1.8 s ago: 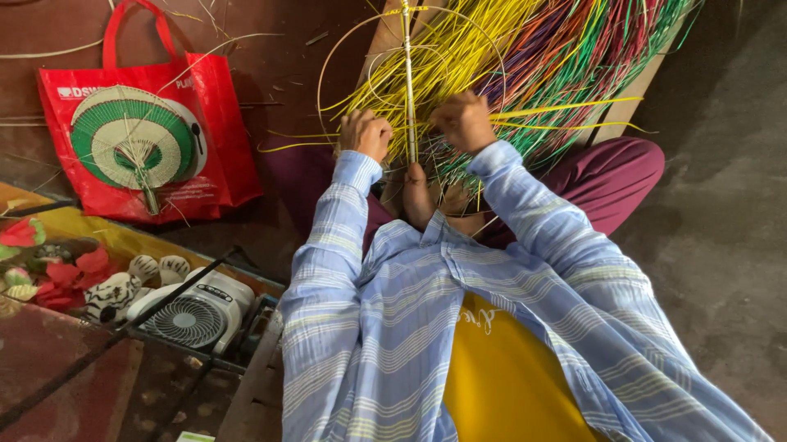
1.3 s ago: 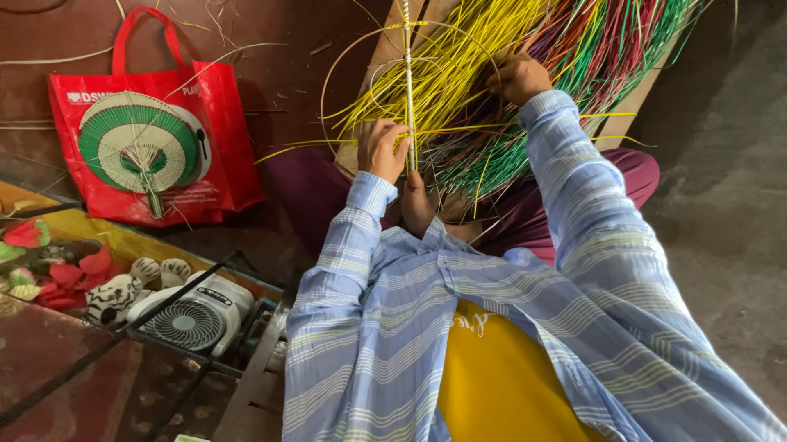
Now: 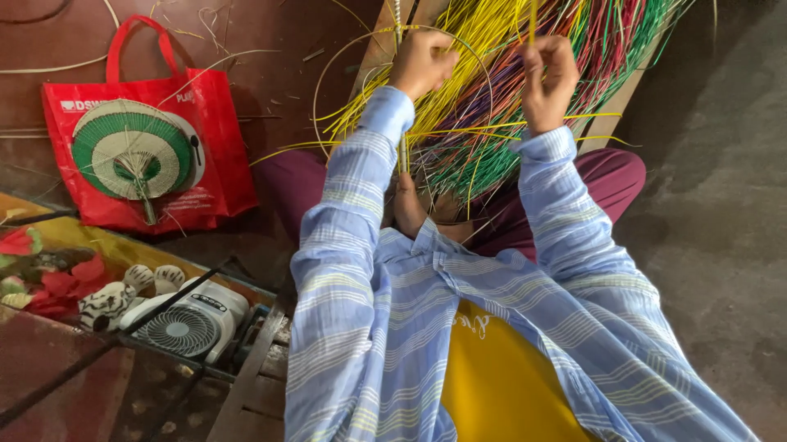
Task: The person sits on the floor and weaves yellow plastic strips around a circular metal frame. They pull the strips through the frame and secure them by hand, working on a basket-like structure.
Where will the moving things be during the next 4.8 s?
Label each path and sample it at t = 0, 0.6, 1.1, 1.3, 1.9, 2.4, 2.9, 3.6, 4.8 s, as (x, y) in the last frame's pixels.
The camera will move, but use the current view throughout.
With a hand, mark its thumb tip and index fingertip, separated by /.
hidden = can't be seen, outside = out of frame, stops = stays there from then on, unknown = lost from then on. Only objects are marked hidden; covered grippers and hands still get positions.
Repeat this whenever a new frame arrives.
circular hoop frame with white central stick: (402, 106) (402, 106) (402, 106) (402, 106) (402, 106) (390, 85) (386, 85) (387, 81) (396, 79)
yellow plastic strip: (534, 22) (547, 53) (537, 48) (512, 87) (424, 110) (403, 120) (398, 118) (399, 131) (417, 150)
left hand: (452, 53)/(452, 39) (434, 12)/(438, 4) (491, 53)/(490, 54) (460, 128)/(465, 112) (448, 167)/(450, 168) (387, 131)/(385, 128) (390, 133)/(384, 134) (386, 135)/(385, 141) (401, 128)/(399, 118)
right hand: (532, 47)/(529, 56) (556, 92)/(555, 100) (518, 99)/(517, 104) (473, 141)/(471, 142) (436, 144)/(431, 141) (411, 131)/(412, 123) (404, 130)/(405, 120) (405, 137)/(409, 134) (430, 121)/(431, 120)

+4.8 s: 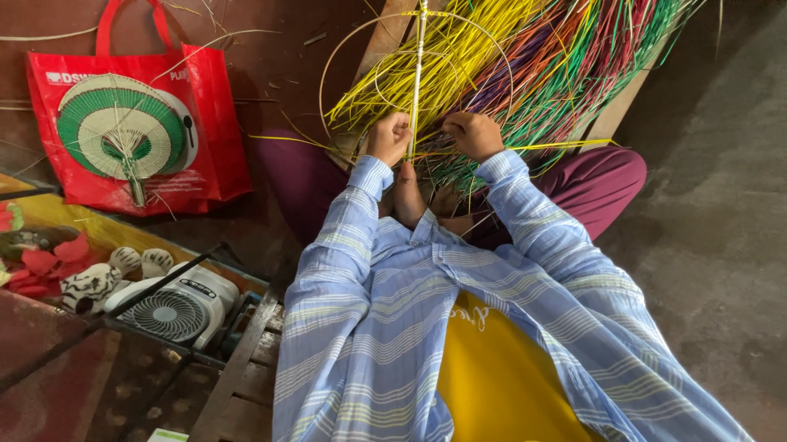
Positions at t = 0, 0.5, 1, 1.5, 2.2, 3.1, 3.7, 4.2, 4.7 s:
right hand: (442, 126)/(443, 125) (442, 111)/(440, 112) (438, 111)/(437, 110) (444, 114)/(443, 113) (432, 115)/(430, 113) (429, 122)/(423, 118) (424, 129)/(417, 123) (420, 125)/(419, 126) (416, 121)/(416, 122)

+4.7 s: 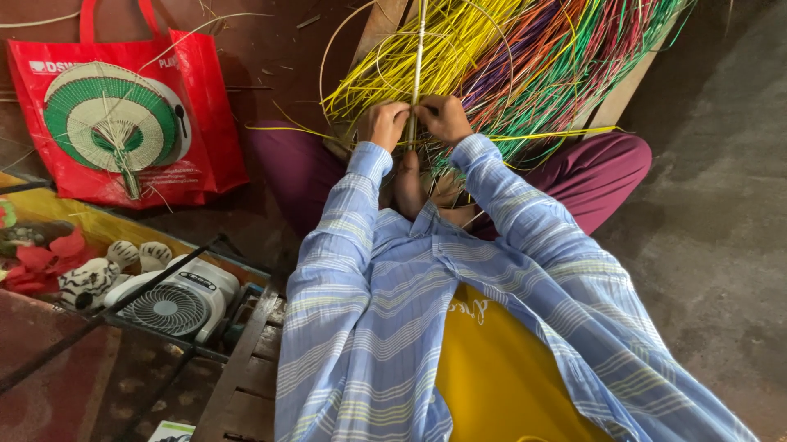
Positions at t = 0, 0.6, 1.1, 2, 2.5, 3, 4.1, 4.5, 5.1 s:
yellow plastic strip: (416, 142) (293, 134) (408, 135) (348, 104) (415, 127) (487, 138) (420, 135) (435, 137) (435, 137)
left hand: (406, 112)/(411, 106) (152, 118)/(134, 117) (396, 115)/(394, 116) (337, 123)/(331, 112) (395, 125)/(391, 119) (396, 130)/(394, 127) (388, 134)/(389, 132) (404, 123)/(407, 118) (416, 124)/(422, 120)
right hand: (414, 110)/(413, 111) (418, 120)/(412, 118) (416, 119)/(412, 115) (412, 122)/(410, 119) (430, 122)/(432, 120) (606, 119)/(611, 98) (421, 124)/(422, 121) (468, 63)/(467, 51) (463, 55)/(467, 53)

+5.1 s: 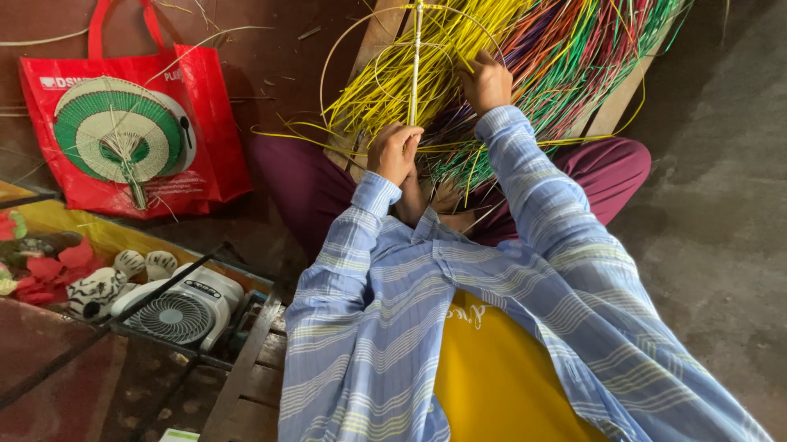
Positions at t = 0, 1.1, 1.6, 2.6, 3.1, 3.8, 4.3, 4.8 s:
circular hoop frame with white central stick: (416, 75) (420, 66) (420, 66) (420, 66) (422, 62) (428, 57) (416, 55) (384, 61)
yellow plastic strip: (467, 64) (442, 147) (479, 133) (439, 132) (420, 129) (421, 126) (421, 123) (412, 127)
left hand: (414, 134)/(419, 130) (425, 128)/(434, 129) (188, 138)/(189, 130) (434, 146)/(433, 147) (410, 118)/(410, 118) (415, 113)/(418, 105) (396, 123)/(383, 125) (368, 113)/(357, 110)
right hand: (460, 65)/(464, 63) (445, 163)/(441, 160) (652, 151)/(648, 146) (439, 126)/(433, 119) (420, 121)/(422, 122) (422, 113)/(422, 111) (442, 105)/(437, 101) (451, 121)/(442, 114)

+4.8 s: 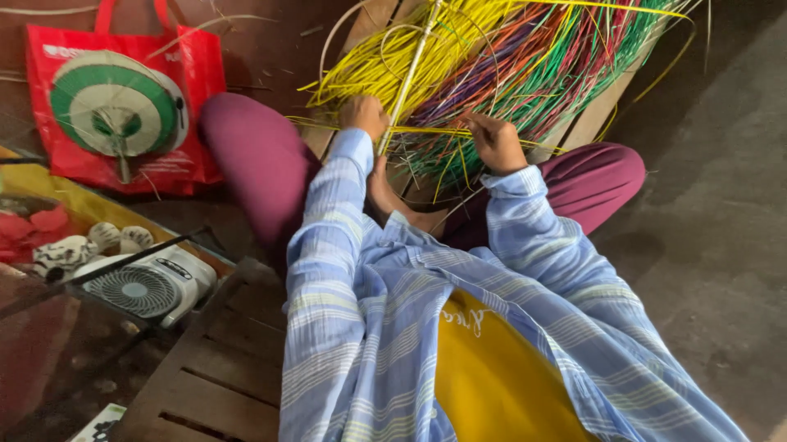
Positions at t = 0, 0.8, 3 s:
circular hoop frame with white central stick: (411, 66) (426, 76) (501, 60)
yellow plastic strip: (430, 130) (453, 146) (561, 103)
left hand: (390, 114)/(379, 111) (409, 129)/(400, 119) (502, 89)/(493, 89)
right hand: (469, 125)/(461, 118) (462, 193)/(445, 165) outside/(783, 136)

